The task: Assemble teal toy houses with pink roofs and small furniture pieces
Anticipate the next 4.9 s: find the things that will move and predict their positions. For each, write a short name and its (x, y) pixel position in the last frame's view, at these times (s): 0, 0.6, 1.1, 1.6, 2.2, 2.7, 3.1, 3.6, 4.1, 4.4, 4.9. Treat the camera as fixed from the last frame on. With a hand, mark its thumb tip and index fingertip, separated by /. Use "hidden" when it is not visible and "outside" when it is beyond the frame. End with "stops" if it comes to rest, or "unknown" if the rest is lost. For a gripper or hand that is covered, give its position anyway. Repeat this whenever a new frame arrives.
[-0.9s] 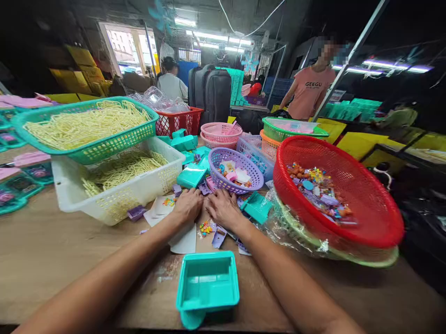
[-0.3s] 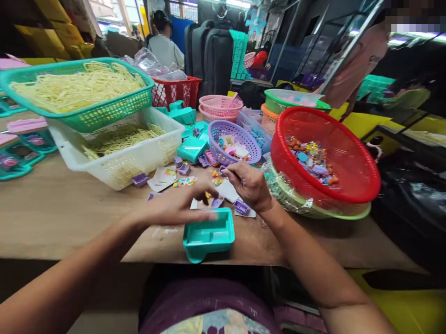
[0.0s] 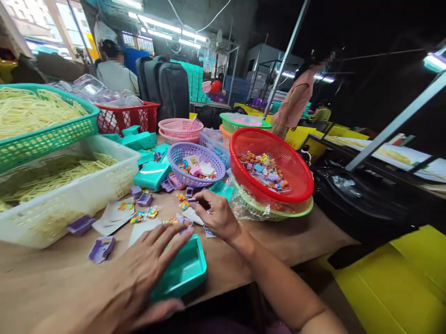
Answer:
teal toy house body: (180, 269) (184, 229) (193, 227) (194, 226) (193, 225) (187, 229) (185, 229) (184, 228) (185, 229) stops
small purple frame piece: (192, 199) (201, 226) (191, 240) (197, 236) (194, 239) (197, 238) (187, 237) (186, 241) (191, 238) stops
left hand: (174, 298)/(190, 242) (180, 243)/(176, 247) (197, 253)/(186, 251) (199, 254)/(187, 255) (199, 252)/(188, 254) (194, 255)/(184, 257) (192, 253)/(180, 258) (191, 252)/(180, 258) (192, 254)/(185, 257) (193, 256)/(183, 260) (195, 257)/(182, 260)
right hand: (190, 205)/(189, 205) (200, 229)/(200, 231) (191, 241)/(190, 243) (197, 238)/(196, 242) (200, 241)/(190, 246) (195, 245)/(192, 234) (187, 237)/(184, 240) (185, 244)/(180, 241) (191, 240)/(190, 243) (192, 241)/(198, 246) (193, 240)/(199, 245)

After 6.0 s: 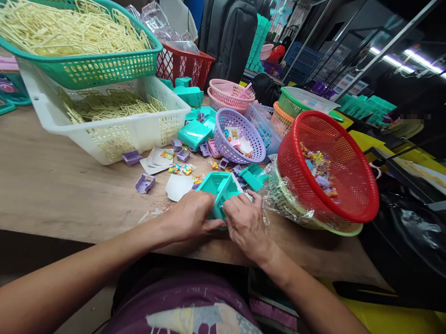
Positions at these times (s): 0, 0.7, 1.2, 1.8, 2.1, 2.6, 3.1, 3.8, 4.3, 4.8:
teal toy house body: (220, 194) (219, 194) (216, 193) (213, 193) (215, 194) (216, 194) (215, 193) (217, 194) (217, 192) (200, 190)
small purple frame piece: hidden hidden (224, 206) (216, 198) (220, 207) (227, 203) (222, 204) (224, 207) (221, 205) (208, 204)
left hand: (222, 223)/(209, 216) (223, 222)/(211, 214) (219, 222)/(208, 218) (219, 219)/(205, 215) (219, 220)/(208, 214) (220, 222)/(210, 215) (220, 220)/(209, 214) (221, 224)/(210, 216) (220, 223)/(209, 215) (206, 214)/(196, 214)
right hand: (225, 210)/(224, 216) (226, 209)/(224, 217) (221, 210)/(226, 212) (222, 200)/(219, 197) (223, 208)/(222, 207) (229, 207)/(225, 199) (224, 206)/(222, 205) (223, 210)/(222, 211) (221, 209)/(217, 210) (224, 171)/(223, 170)

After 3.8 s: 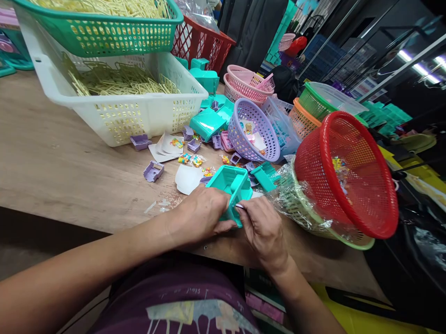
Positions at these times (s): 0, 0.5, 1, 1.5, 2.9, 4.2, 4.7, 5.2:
teal toy house body: (230, 190) (230, 188) (213, 185) (221, 177) (234, 195) (238, 196) stops
small purple frame piece: (239, 206) (235, 203) (220, 200) hidden (237, 212) hidden hidden hidden
lavender toy furniture piece: hidden hidden hidden (236, 165) (249, 220) (247, 222) (247, 222) (254, 225)
left hand: (233, 223)/(221, 213) (231, 222)/(220, 211) (218, 211)/(207, 209) (229, 204)/(220, 196) (237, 224)/(240, 222) (231, 226)/(237, 223) (232, 227)/(240, 223) (250, 224)/(239, 224)
right hand: (238, 209)/(236, 210) (236, 208)/(231, 208) (240, 167)/(237, 165) (240, 169)/(241, 171) (250, 224)/(254, 213) (249, 229)/(252, 214) (251, 229)/(253, 215) (253, 231)/(257, 216)

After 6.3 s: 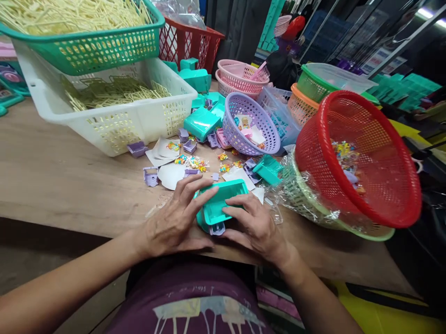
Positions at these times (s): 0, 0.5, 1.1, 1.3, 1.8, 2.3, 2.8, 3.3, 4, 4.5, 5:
teal toy house body: (222, 204) (220, 196) (220, 195) (221, 195) (221, 195) (218, 171) (226, 183) (225, 187) (224, 191) (226, 204) (227, 200)
lavender toy furniture piece: (218, 228) (215, 224) (215, 222) (215, 222) (214, 221) (210, 186) (224, 196) (231, 203) (228, 209) (223, 219) (219, 228)
left hand: (214, 239)/(222, 193) (211, 227)/(214, 182) (215, 230)/(216, 178) (216, 231)/(216, 180) (217, 230)/(216, 179) (222, 196)/(206, 159) (214, 186)/(218, 198) (219, 193)/(218, 209) (226, 207)/(226, 206) (221, 231)/(212, 233) (219, 235)/(213, 228)
right hand: (221, 231)/(223, 212) (223, 228)/(223, 211) (220, 227)/(224, 213) (219, 227)/(221, 214) (218, 228)/(219, 211) (224, 193)/(229, 170) (215, 202)/(226, 191) (225, 205)/(231, 198) (231, 216)/(235, 180) (223, 232)/(230, 221) (226, 225)/(228, 217)

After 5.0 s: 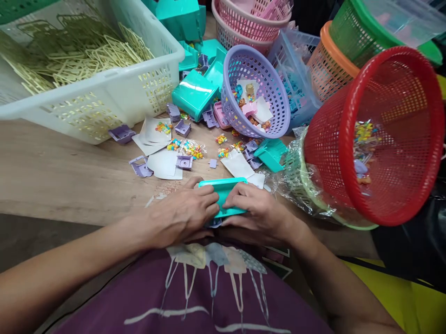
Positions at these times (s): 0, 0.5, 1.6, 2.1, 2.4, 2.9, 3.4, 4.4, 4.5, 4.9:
teal toy house body: (223, 198) (217, 194) (223, 164) (270, 177) (270, 177) (270, 177) (241, 175) (245, 171) stops
lavender toy furniture piece: (215, 223) (209, 197) hidden hidden hidden hidden (238, 180) stops
tiny pink toy piece: hidden hidden hidden hidden hidden (299, 224) (253, 188) (246, 179) stops
left hand: (216, 227)/(210, 220) (209, 207)/(210, 191) (211, 188)/(215, 180) (372, 135)/(355, 146) unknown
right hand: (221, 224)/(224, 213) (213, 201)/(216, 189) (205, 194)/(221, 176) (377, 129)/(357, 132) (328, 142)/(327, 141) (295, 222)/(307, 223) (250, 191)/(252, 188) (249, 184)/(256, 174) (250, 183)/(255, 176) (254, 183)/(254, 179)

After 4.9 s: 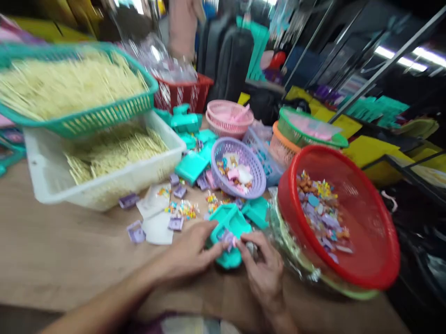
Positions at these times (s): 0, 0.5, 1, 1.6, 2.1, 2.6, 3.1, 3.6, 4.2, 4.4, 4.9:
teal toy house body: (229, 235) (231, 234) (236, 232) (232, 229) (233, 228) (227, 223) (216, 230) (208, 232) (204, 228) (194, 242) (208, 250)
lavender toy furniture piece: (228, 240) (229, 238) (235, 238) (233, 240) (237, 235) (230, 234) (215, 252) (206, 260) (203, 255) (189, 275) (198, 283)
tiny pink toy piece: (236, 242) (238, 240) (240, 238) (239, 242) (242, 235) (235, 234) (218, 257) hidden hidden hidden hidden
left hand: (231, 241)/(223, 244) (232, 240)/(225, 232) (239, 240)/(229, 240) (235, 240)/(221, 243) (238, 233)/(225, 241) (231, 233)/(218, 239) (222, 261)/(211, 251) (205, 263)/(204, 255) (203, 258)/(200, 254) (194, 274)/(191, 267) (203, 288)/(207, 268)

